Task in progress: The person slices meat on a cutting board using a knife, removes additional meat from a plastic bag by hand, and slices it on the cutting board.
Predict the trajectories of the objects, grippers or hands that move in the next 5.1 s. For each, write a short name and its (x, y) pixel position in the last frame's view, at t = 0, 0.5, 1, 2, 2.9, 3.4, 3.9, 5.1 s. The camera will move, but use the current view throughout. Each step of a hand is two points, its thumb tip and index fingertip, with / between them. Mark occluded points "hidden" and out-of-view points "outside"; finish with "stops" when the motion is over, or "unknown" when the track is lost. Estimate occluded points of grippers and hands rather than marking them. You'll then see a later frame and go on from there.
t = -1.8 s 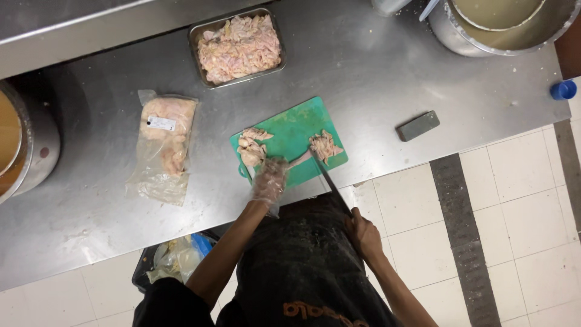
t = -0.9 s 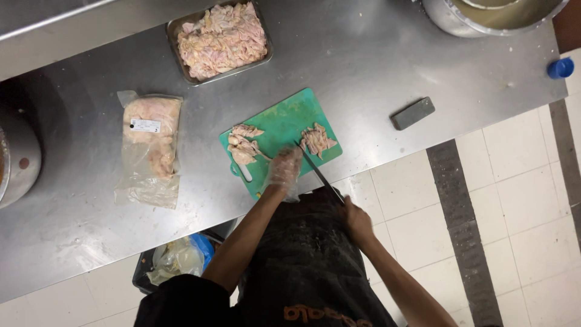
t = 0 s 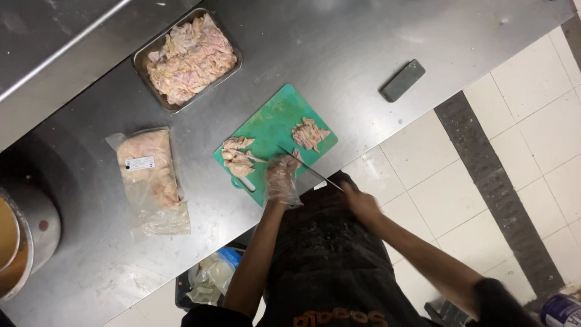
long kitchen knife: (320, 175) (317, 147) (321, 169) (341, 179) (324, 169) (320, 163) (298, 142) (326, 174)
raw meat piece: (292, 160) (290, 161) (291, 158) (290, 159) (279, 158) (278, 152) (285, 143) (288, 156)
left hand: (294, 162)/(293, 162) (291, 169)/(292, 158) (280, 167)/(278, 163) (296, 156)/(291, 160) (271, 164)/(270, 159) (272, 163)/(271, 154) (292, 146)/(288, 146) (285, 165)/(284, 158)
right hand: (340, 197)/(342, 186) (332, 173)/(338, 166) (345, 190)/(349, 185) (369, 200)/(371, 196) (350, 188)/(353, 184) (343, 187)/(347, 184) (321, 174)/(325, 160) (346, 197)/(349, 193)

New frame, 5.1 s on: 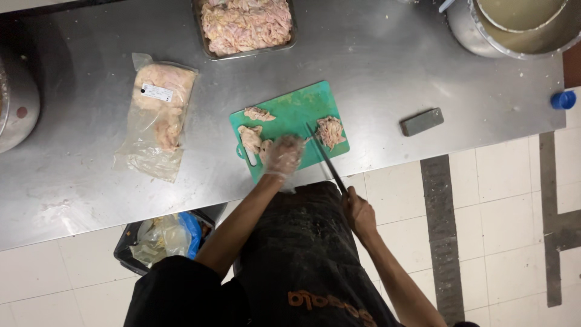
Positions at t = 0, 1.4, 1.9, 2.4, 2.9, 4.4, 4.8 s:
long kitchen knife: (332, 170) (335, 169) (342, 169) (333, 172) (326, 170) (305, 144) (327, 173)
raw meat piece: (266, 151) (270, 140) (296, 142) (297, 149) (299, 143) (294, 147) (297, 143)
left hand: (295, 149)/(297, 142) (275, 145)/(273, 138) (286, 138)/(304, 114) (273, 157)/(277, 154) (307, 148)/(302, 147) (305, 152)/(304, 150) (301, 151)/(298, 148)
right hand: (345, 196)/(348, 194) (346, 199)/(349, 202) (352, 200)/(355, 203) (345, 196)/(350, 193) (339, 201)/(344, 191) (318, 178)/(323, 170) (343, 202)/(348, 192)

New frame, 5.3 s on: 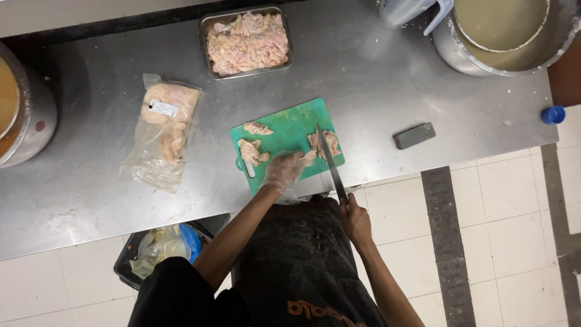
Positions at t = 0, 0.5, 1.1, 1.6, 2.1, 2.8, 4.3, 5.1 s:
long kitchen knife: (335, 174) (331, 172) (316, 169) (325, 180) (333, 154) (326, 181) (357, 160) (296, 103)
pile of sliced meat strips: (324, 144) (324, 144) (324, 144) (324, 144) (324, 144) (324, 144) (324, 144) (277, 72)
raw meat piece: (306, 158) (306, 158) (304, 156) (302, 153) (310, 147) (307, 156) hidden hidden
left hand: (302, 161)/(299, 161) (294, 165)/(289, 161) (305, 160)/(302, 159) (304, 152)/(298, 150) (314, 151)/(308, 146) (301, 161)/(296, 155) (316, 149)/(304, 126) (271, 82)/(270, 77)
right hand: (342, 202)/(346, 197) (340, 198)/(344, 197) (325, 197)/(332, 190) (338, 208)/(343, 200) (341, 185)/(346, 180) (342, 209)/(347, 198) (355, 188)/(360, 188) (302, 125)/(306, 118)

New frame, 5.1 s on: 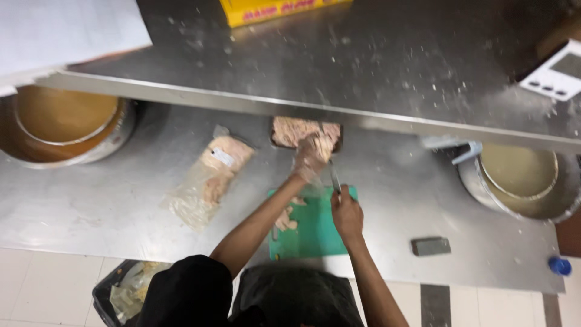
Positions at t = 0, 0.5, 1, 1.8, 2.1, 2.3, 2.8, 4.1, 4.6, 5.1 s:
long kitchen knife: (334, 174) (344, 183) (376, 283) (372, 256) (367, 257) (359, 255) (362, 255) (359, 253) (345, 248) (344, 252)
raw meat piece: (298, 201) (298, 201) (298, 201) (341, 197) (332, 220) (338, 224) (335, 221) (333, 220) (339, 219) (337, 217)
left hand: (316, 152)/(316, 148) (294, 122)/(291, 114) (296, 133)/(291, 123) (332, 194)/(329, 191) (326, 218)/(327, 207) (336, 214)/(337, 202) (330, 218)/(321, 202) (311, 217)/(310, 216) (339, 222)/(337, 221) (338, 219)/(335, 219)
right hand: (334, 194)/(339, 190) (344, 205)/(352, 204) (366, 309)/(371, 311) (369, 288)/(374, 288) (365, 289)/(370, 288) (360, 288)/(364, 286) (361, 289)/(366, 287) (360, 285)/(364, 279) (346, 280)/(356, 272) (348, 293)/(355, 281)

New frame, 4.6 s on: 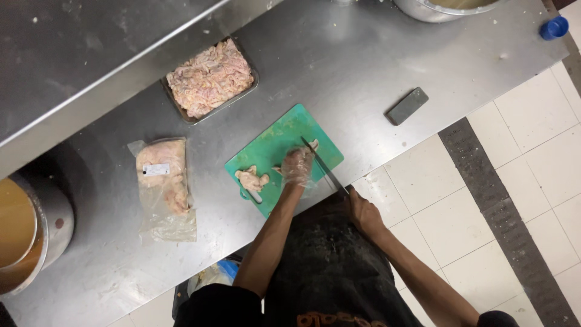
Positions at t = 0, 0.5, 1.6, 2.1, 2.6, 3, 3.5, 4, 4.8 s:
long kitchen knife: (330, 173) (336, 174) (310, 155) (326, 156) (346, 169) (348, 167) (330, 165) (325, 173) (325, 169)
raw meat piece: (303, 153) (302, 152) (301, 162) (304, 162) (304, 159) (313, 144) (301, 157) (302, 154) (296, 162)
left hand: (310, 153)/(309, 153) (309, 150)/(307, 152) (311, 161)/(309, 162) (309, 165)/(302, 160) (309, 157)/(301, 162) (311, 150)/(299, 141) (296, 163)/(292, 165) (307, 156)/(305, 154) (291, 161)/(290, 160)
right hand: (347, 200)/(352, 187) (359, 206)/(360, 193) (334, 187)/(336, 174) (341, 185)/(345, 174) (356, 195)/(360, 193) (357, 196)/(362, 194) (346, 191)/(350, 186) (340, 197)/(344, 188) (343, 192)/(346, 184)

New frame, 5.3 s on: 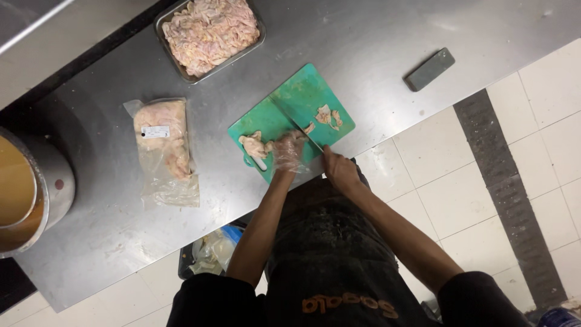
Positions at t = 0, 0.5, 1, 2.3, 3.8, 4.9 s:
long kitchen knife: (307, 134) (331, 133) (316, 161) (338, 147) (371, 144) (350, 146)
left hand: (306, 138)/(304, 136) (295, 143)/(296, 138) (292, 146)/(290, 144) (306, 140)/(292, 129) (314, 132)/(315, 126) (262, 158)/(264, 143)
right hand: (331, 165)/(331, 150) (344, 160)/(350, 150) (337, 183)/(339, 174) (355, 173)/(359, 164) (374, 172)/(377, 174) (361, 174)/(364, 175)

